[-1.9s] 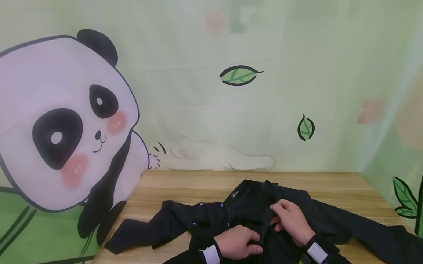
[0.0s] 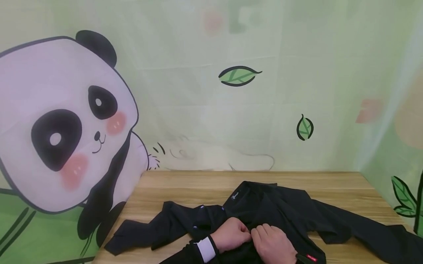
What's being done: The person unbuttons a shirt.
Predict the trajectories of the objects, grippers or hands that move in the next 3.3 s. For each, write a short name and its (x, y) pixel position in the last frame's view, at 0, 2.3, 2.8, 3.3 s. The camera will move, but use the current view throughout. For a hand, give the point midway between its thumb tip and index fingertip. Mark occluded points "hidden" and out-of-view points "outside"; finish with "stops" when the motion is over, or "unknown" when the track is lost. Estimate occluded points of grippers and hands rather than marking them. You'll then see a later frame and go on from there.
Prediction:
black button-up shirt: (262, 216) (273, 224) (273, 231) (266, 210)
left hand: (242, 232) (225, 206) (226, 223) (204, 180)

